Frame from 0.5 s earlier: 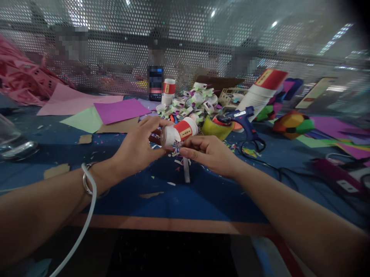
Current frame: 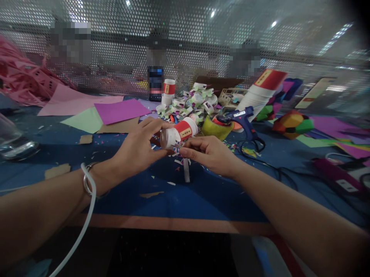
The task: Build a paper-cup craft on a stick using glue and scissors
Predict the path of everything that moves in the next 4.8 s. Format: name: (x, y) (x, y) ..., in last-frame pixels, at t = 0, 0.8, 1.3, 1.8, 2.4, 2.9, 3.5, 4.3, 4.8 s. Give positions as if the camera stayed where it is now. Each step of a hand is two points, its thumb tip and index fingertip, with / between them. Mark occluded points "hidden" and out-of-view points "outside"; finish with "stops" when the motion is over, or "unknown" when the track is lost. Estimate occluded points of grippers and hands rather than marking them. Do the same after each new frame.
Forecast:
white paper cup bottom: (168, 138) (166, 141) (165, 140) (168, 144) (167, 135) (170, 151) (173, 161) (177, 163) (171, 145)
small dark scissors: (183, 146) (182, 149) (184, 146) (185, 144) (184, 147) (186, 147) (187, 149) (194, 142) (189, 134)
left hand: (170, 150)/(175, 128) (161, 147)/(174, 133) (166, 150)/(174, 133) (166, 152)/(179, 135) (162, 143)/(175, 136) (177, 159)/(179, 155) (174, 157)/(167, 166) (187, 165)/(187, 166) (178, 143)/(175, 145)
right hand: (177, 152)/(187, 160) (175, 155)/(188, 162) (177, 151)/(188, 161) (179, 148)/(195, 160) (177, 152)/(192, 162) (177, 153)/(186, 151) (179, 156)/(180, 155) (181, 152)/(186, 154) (186, 138)/(186, 143)

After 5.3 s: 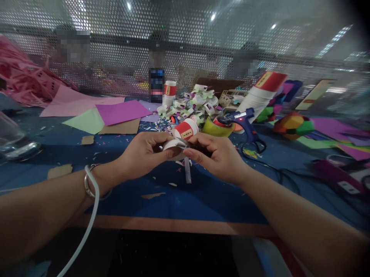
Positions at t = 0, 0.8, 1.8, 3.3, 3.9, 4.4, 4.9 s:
white paper cup bottom: (175, 148) (175, 152) (168, 142) (169, 143) (173, 150) (177, 143) (184, 155)
small dark scissors: (190, 146) (192, 149) (189, 140) (188, 146) (191, 141) (194, 140) (199, 136)
left hand: (179, 150)/(179, 152) (181, 153)/(177, 157) (174, 146)/(168, 144) (174, 134)/(168, 124) (178, 150)/(177, 145) (180, 148)/(169, 144) (183, 157)/(176, 152)
right hand: (182, 153)/(189, 154) (184, 154)/(193, 159) (186, 143)/(193, 155) (179, 155)/(183, 150) (181, 151)/(183, 148) (183, 148)/(184, 143) (187, 146)/(187, 147)

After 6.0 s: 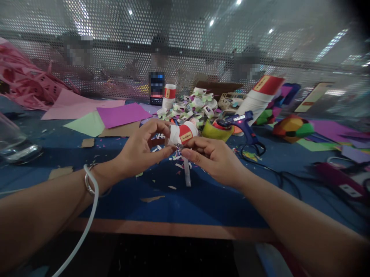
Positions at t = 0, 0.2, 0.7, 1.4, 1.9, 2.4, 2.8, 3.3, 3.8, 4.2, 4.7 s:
white paper cup bottom: (173, 137) (173, 136) (172, 137) (174, 142) (175, 145) (171, 141) (173, 143) (173, 144) (169, 145) (175, 162) (173, 165)
small dark scissors: (184, 146) (183, 147) (185, 147) (186, 150) (187, 151) (185, 148) (187, 144) (188, 146) (187, 146) (190, 150) (189, 154)
left hand: (176, 150)/(168, 139) (176, 150)/(168, 139) (175, 151)/(171, 143) (178, 155)/(171, 146) (179, 159)/(171, 150) (176, 154)/(167, 140) (178, 155)/(170, 139) (174, 156)/(172, 144) (173, 152)/(170, 142) (182, 153)/(181, 155) (185, 162)/(180, 165)
right hand: (181, 152)/(185, 158) (180, 152)/(188, 161) (181, 152)/(191, 163) (181, 154)/(192, 164) (181, 157)/(196, 165) (181, 153)/(191, 164) (184, 148)/(196, 161) (185, 150)/(201, 161) (183, 152)/(196, 160) (180, 157)/(186, 155) (178, 163)/(186, 162)

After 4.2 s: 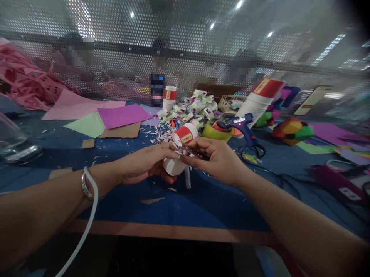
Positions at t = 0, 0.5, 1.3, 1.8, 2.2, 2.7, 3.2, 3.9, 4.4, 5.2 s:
white paper cup bottom: (175, 164) (173, 167) (176, 177) (175, 170) (173, 170) (174, 174) (177, 169) (174, 154) (177, 158) (176, 160)
left hand: (182, 155)/(181, 157) (185, 164)/(180, 167) (189, 176)/(183, 182) (183, 169)/(183, 173) (182, 167)/(177, 173) (186, 170)/(181, 179) (189, 162)/(185, 173) (180, 149)/(179, 155) (183, 156)/(177, 164) (182, 158)/(175, 164)
right hand: (181, 159)/(187, 157) (179, 164)/(186, 164) (184, 171)/(192, 172) (182, 169)/(192, 169) (177, 168)/(186, 166) (181, 166)/(190, 168) (181, 157)/(188, 162) (183, 150)/(182, 153) (185, 157)/(188, 161) (185, 158)/(192, 163)

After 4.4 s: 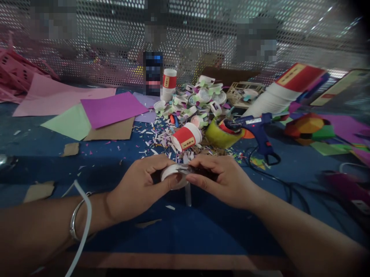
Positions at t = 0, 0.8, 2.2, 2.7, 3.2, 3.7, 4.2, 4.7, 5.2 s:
white paper cup bottom: (175, 175) (174, 178) (175, 189) (175, 188) (174, 192) (175, 186) (176, 183) (172, 185) (175, 184)
small dark scissors: (193, 170) (192, 171) (188, 174) (188, 173) (188, 174) (192, 161) (192, 161) (192, 154) (189, 157)
left hand: (183, 175)/(175, 182) (181, 177)/(173, 181) (185, 185)/(173, 190) (185, 185)/(174, 192) (185, 189)/(174, 194) (186, 184)/(180, 186) (183, 180)/(181, 173) (181, 169)/(175, 173) (180, 171)/(182, 168)
right hand: (185, 177)/(189, 177) (185, 178)/(194, 180) (185, 181)/(199, 187) (185, 180)/(197, 186) (186, 180)/(199, 187) (188, 165)/(196, 172) (186, 169)/(194, 173) (188, 163)/(193, 166) (184, 167)/(187, 166)

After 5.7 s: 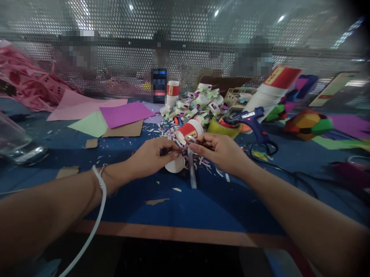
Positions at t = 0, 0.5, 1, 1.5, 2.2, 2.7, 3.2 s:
small dark scissors: (193, 140) (197, 135) (198, 134) (201, 132) (207, 128) (210, 129) (200, 136)
red and white bottomless paper cup: (189, 132) (189, 132) (189, 132) (181, 119) (176, 128) (195, 138) (191, 146)
left hand: (178, 153)/(181, 152) (176, 152)/(175, 153) (176, 133)/(181, 121) (166, 116)/(169, 115) (169, 117)/(167, 122) (188, 126)/(188, 131) (188, 131)/(184, 136)
right hand: (188, 146)/(196, 150) (191, 140)/(198, 145) (192, 138)/(199, 143) (193, 136)/(201, 141) (199, 132)/(205, 137) (200, 132)/(207, 129) (194, 145)/(197, 134)

